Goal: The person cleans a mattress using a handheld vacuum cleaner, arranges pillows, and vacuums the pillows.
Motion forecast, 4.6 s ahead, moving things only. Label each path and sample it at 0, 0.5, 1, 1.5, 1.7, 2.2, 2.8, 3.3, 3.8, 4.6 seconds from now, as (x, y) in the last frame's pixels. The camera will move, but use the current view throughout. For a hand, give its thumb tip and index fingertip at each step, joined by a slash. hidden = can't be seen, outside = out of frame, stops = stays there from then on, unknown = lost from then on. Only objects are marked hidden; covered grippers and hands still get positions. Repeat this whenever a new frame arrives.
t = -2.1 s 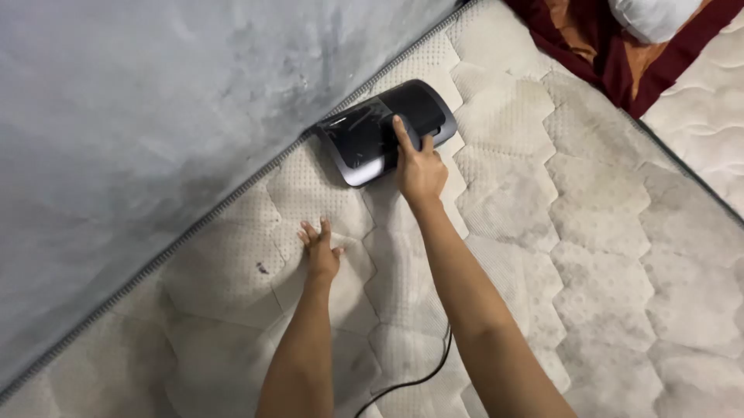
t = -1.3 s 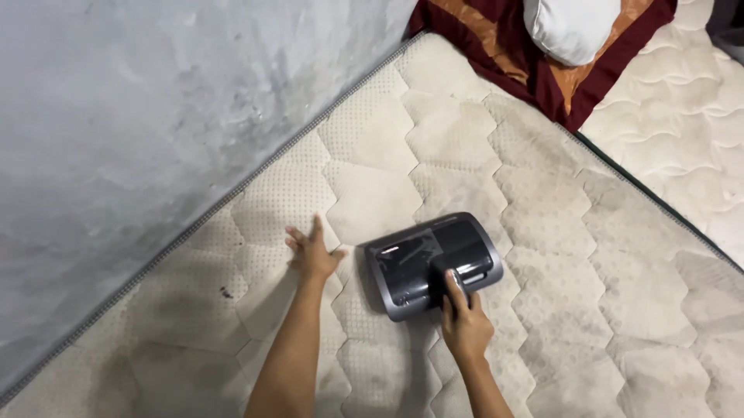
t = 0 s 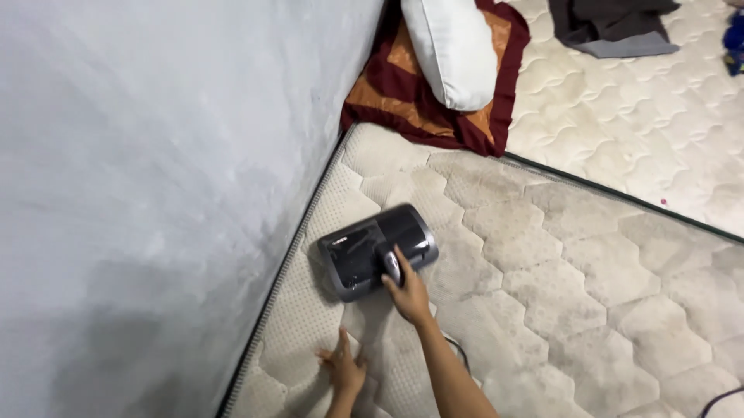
black handheld vacuum cleaner: (378, 252) (350, 293) (326, 256) (340, 292) (356, 244) (374, 173) (425, 233) (465, 211) (476, 173) (523, 170)
left hand: (367, 360)/(341, 328) (332, 348)/(325, 350) (334, 311)/(322, 313) (322, 341)/(306, 332) (332, 287)/(317, 279) (355, 278)/(348, 247) (353, 281)/(346, 249) (350, 277)/(342, 247) (359, 256)/(345, 237) (413, 245)/(403, 207)
right hand: (383, 274)/(397, 243) (356, 327)/(361, 290) (337, 263)/(331, 237) (347, 312)/(357, 283) (361, 262)/(373, 241) (386, 176)/(395, 155) (432, 255)/(448, 239) (470, 226)/(486, 210) (487, 183)/(496, 163) (535, 173)/(545, 156)

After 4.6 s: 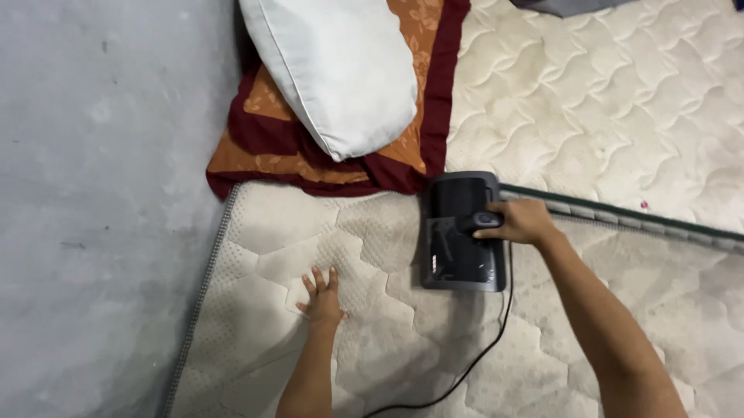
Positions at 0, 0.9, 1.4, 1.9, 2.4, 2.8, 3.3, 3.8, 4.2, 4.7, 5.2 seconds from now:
black handheld vacuum cleaner: (465, 231) (425, 264) (482, 342) (479, 388) (498, 357) (540, 346) (500, 315) (510, 316) (563, 383) (656, 347) (647, 241)
black power cord: (479, 358) (479, 358) (479, 358) (479, 358) (479, 358) (479, 358) (479, 358) (479, 358) (479, 358) outside outside
left hand: (346, 317)/(333, 269) (339, 323)/(325, 272) (362, 377)/(347, 345) (381, 390)/(364, 352) (436, 344)/(428, 316) (495, 346)/(492, 334) (501, 310)/(500, 317) (505, 312)/(498, 319) (547, 370)/(539, 375) (647, 351)/(631, 352) (632, 252)/(621, 256)
right hand: (479, 239)/(491, 212) (436, 284)/(460, 267) (488, 350)/(474, 360) (475, 359)/(459, 373) (502, 353)/(483, 362) (533, 346)/(506, 347) (530, 365)/(524, 360) outside outside outside (710, 340)/(713, 331)

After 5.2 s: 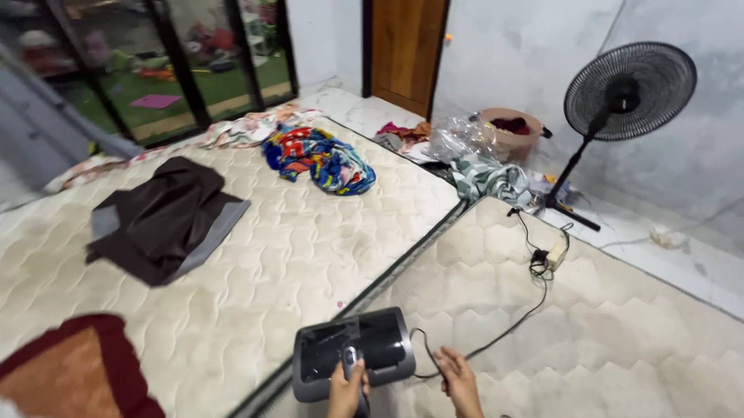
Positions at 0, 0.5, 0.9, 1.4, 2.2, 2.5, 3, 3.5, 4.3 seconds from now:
black handheld vacuum cleaner: (353, 354) (342, 347) (344, 349) (380, 359) (382, 280) stops
white pillow: (7, 409) (7, 409) (7, 409) (7, 409) (7, 409) (7, 409) (7, 409) (7, 409) outside
black power cord: (477, 351) (439, 375) (459, 362) (447, 320) stops
small pink scrap: (339, 304) (339, 304) (339, 304) (339, 304) (339, 304) (355, 314) (380, 329) hidden hidden
left hand: (361, 358)/(362, 363) (342, 348)/(347, 358) (348, 343)/(352, 344) (385, 345)/(390, 346) (372, 400)/(362, 392) outside/(368, 407) outside/(368, 404) (361, 401)/(354, 393) outside
right hand: (440, 359)/(441, 346) (394, 370)/(409, 361) (414, 361)/(413, 358) (390, 368)/(393, 352) (399, 316)/(400, 300) (375, 333)/(369, 321) (381, 333)/(380, 328) (495, 227)/(491, 228) outside/(197, 405)

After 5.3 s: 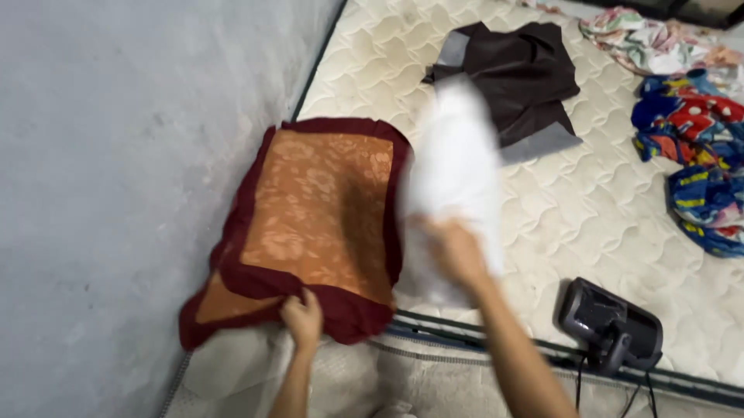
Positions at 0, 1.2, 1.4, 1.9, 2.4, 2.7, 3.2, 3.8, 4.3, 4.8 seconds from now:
white pillow: (451, 192) (456, 231) (456, 231) (456, 231) (456, 231) (456, 231) (456, 231) (456, 231) (508, 239) (457, 212)
orange floral pillow with maroon trim: (320, 221) (340, 227) (355, 238) (343, 312) (319, 278) (236, 337) outside (216, 400) (217, 363) outside
orange floral pillow with maroon trim: (227, 308) (227, 308) (227, 308) (227, 308) (227, 308) (227, 308) (227, 308) (365, 312) (148, 269) (148, 269)
left hand: (308, 289)/(307, 309) (346, 283)/(341, 292) (361, 287)/(336, 284) (310, 400)/outside (232, 345)/(223, 328) outside outside outside (298, 349)/(241, 328) (304, 339)/(252, 315)
right hand: (427, 249)/(414, 230) (403, 271)/(403, 269) (412, 259)/(414, 272) (380, 317)/(386, 292) (377, 262)/(358, 268) (327, 377)/(310, 374) (279, 367)/(287, 344) (317, 283)/(323, 261) (451, 284)/(443, 274) (397, 175)/(390, 162)

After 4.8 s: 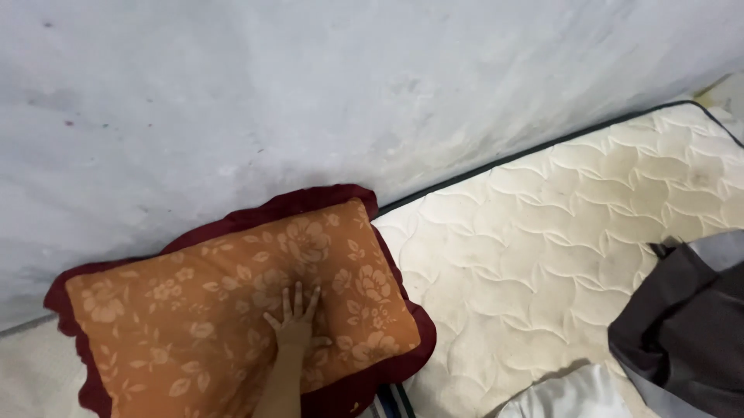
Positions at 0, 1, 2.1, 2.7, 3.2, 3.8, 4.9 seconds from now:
black handheld vacuum cleaner: hidden hidden outside outside outside (186, 411) (62, 342)
white pillow: (564, 397) (269, 292) (272, 264) (272, 264) (278, 274) (274, 306) (263, 312)
left hand: (330, 347)/(316, 288) (130, 375)/(132, 347) outside outside/(321, 412) (123, 417)/(89, 392) outside/(142, 392) outside/(134, 405)
right hand: (538, 305)/(543, 288) outside outside outside outside outside (131, 288)/(173, 273)

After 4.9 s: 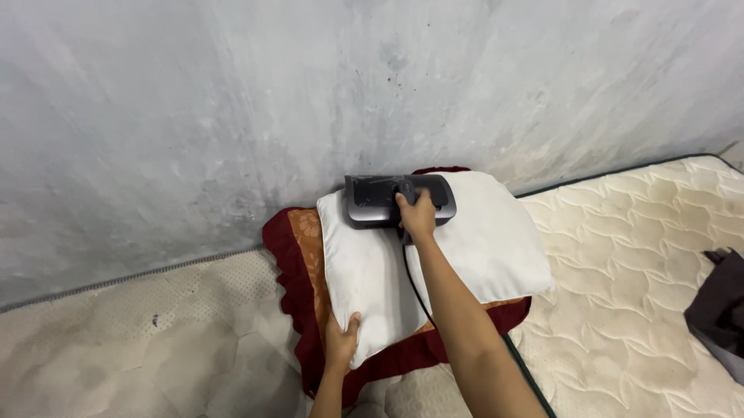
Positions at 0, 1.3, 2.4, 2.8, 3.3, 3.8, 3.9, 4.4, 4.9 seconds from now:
black handheld vacuum cleaner: (400, 201) (484, 318) (458, 208) (467, 190) (505, 225) (528, 319) (503, 322) (504, 265) (495, 211)
white pillow: (424, 258) (405, 264) (400, 257) stops
left hand: (358, 314)/(347, 304) (308, 275)/(304, 277) (381, 290)/(348, 254) (378, 292)/(345, 258) (377, 294)/(343, 260) (430, 287)/(413, 248) (435, 304)/(424, 256) (416, 317)/(419, 269) (416, 318)/(417, 275)
right hand: (398, 196)/(414, 195) (508, 352)/(521, 325) (464, 222)/(480, 217) (476, 196)/(490, 194) (528, 232)/(541, 235) (541, 352)/(561, 349) (518, 353)/(538, 348) (513, 288)/(529, 283) (513, 221)/(523, 215)

